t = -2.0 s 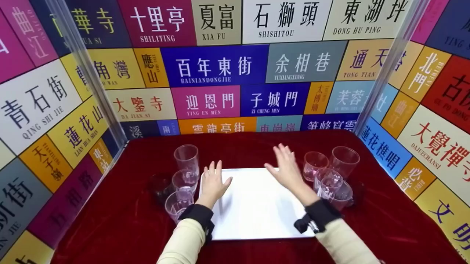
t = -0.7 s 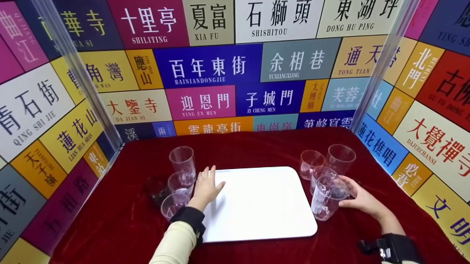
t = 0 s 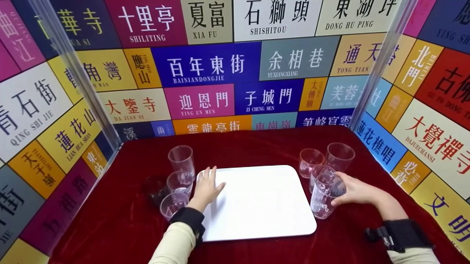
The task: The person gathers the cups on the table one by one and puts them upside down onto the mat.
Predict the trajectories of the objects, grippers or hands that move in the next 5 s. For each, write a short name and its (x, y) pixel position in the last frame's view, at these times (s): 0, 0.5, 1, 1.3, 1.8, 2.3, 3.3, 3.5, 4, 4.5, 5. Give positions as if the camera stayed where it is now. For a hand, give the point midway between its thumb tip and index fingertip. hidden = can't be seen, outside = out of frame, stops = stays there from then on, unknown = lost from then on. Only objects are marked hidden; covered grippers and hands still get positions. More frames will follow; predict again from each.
tall clear faceted glass: (326, 197) (326, 197) (326, 197) (325, 198) (323, 196) (306, 174) (260, 167) (260, 168) (259, 170) (243, 167) (217, 178)
right hand: (337, 184) (337, 185) (336, 191) (332, 194) (330, 191) (313, 169) (269, 167) (268, 168) (266, 171) (286, 164) (287, 169)

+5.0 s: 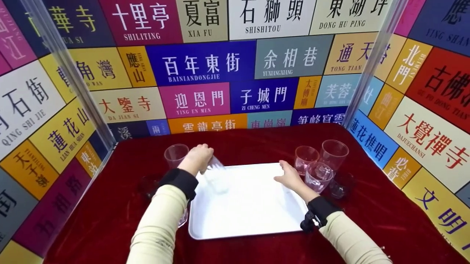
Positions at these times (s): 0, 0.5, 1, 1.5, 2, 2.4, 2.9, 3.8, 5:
tall clear faceted glass: (214, 175) (205, 175) (207, 174) (203, 167) stops
small dark smoky glass: (341, 186) (341, 186) (341, 186) (341, 186) (341, 186) (341, 186) (341, 186) (339, 186) (279, 160)
left hand: (211, 161) (207, 157) (214, 153) (212, 155) (228, 160) (235, 166) (235, 168) (234, 170) (253, 168)
right hand: (282, 166) (283, 170) (284, 171) (282, 168) (336, 157) (356, 185) (350, 185) (346, 183) (285, 161)

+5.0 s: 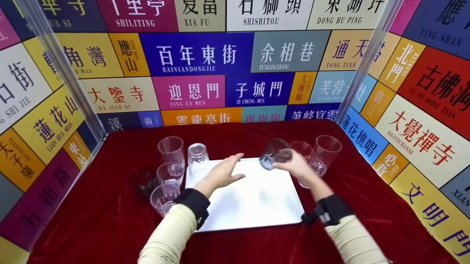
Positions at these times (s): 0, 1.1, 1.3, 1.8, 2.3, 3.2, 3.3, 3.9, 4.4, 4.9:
small dark smoky glass: (275, 154) (246, 160) (243, 156) (234, 163) (224, 171) (225, 168) (225, 168) (222, 162) stops
left hand: (248, 162) (244, 160) (240, 157) (231, 154) (230, 158) (230, 158) (231, 157) (241, 161) (237, 169) (235, 171)
right hand: (280, 155) (251, 164) (259, 166) (282, 168) (283, 172) (286, 178) (286, 178) (330, 154) (319, 178) (312, 173)

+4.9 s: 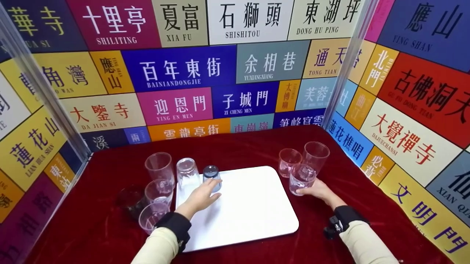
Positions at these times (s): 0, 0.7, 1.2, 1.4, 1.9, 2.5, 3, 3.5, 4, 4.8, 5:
short clear glass: (302, 180) (301, 179) (301, 180) (300, 180) (299, 172) (270, 168) (251, 170) (247, 171) (223, 177) (189, 205) (190, 205)
left hand: (226, 184) (223, 184) (221, 183) (219, 183) (221, 182) (238, 176) (246, 171) (247, 169) (226, 173) (200, 195) (200, 196)
right hand: (303, 180) (302, 180) (302, 180) (303, 181) (303, 176) (273, 173) (254, 172) (247, 175) (269, 179) (293, 179) (294, 180)

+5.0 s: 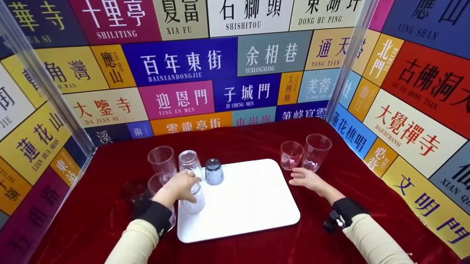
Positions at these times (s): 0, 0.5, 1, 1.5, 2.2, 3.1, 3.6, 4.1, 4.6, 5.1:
tall pink-tinted glass: (315, 153) (315, 153) (315, 153) (315, 153) (315, 153) (314, 152) (315, 152) (311, 147) (282, 150) (259, 162)
left hand: (202, 188) (203, 186) (207, 185) (231, 185) (237, 198) (230, 199) (230, 199) (233, 199) (236, 183) (245, 165)
right hand: (296, 172) (298, 175) (301, 174) (325, 167) (318, 156) (318, 153) (316, 154) (313, 148) (287, 155) (261, 166)

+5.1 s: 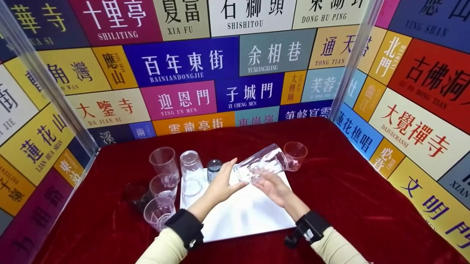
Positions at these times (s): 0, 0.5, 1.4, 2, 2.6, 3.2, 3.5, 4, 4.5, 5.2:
tall pink-tinted glass: (261, 164) (258, 166) (218, 189) stops
left hand: (246, 167) (249, 171) (233, 171) (231, 170) (232, 165) (247, 205) (242, 213) (237, 211) stops
right hand: (263, 168) (259, 172) (314, 172) (316, 172) (317, 173) (305, 164) (301, 161) (297, 159) stops

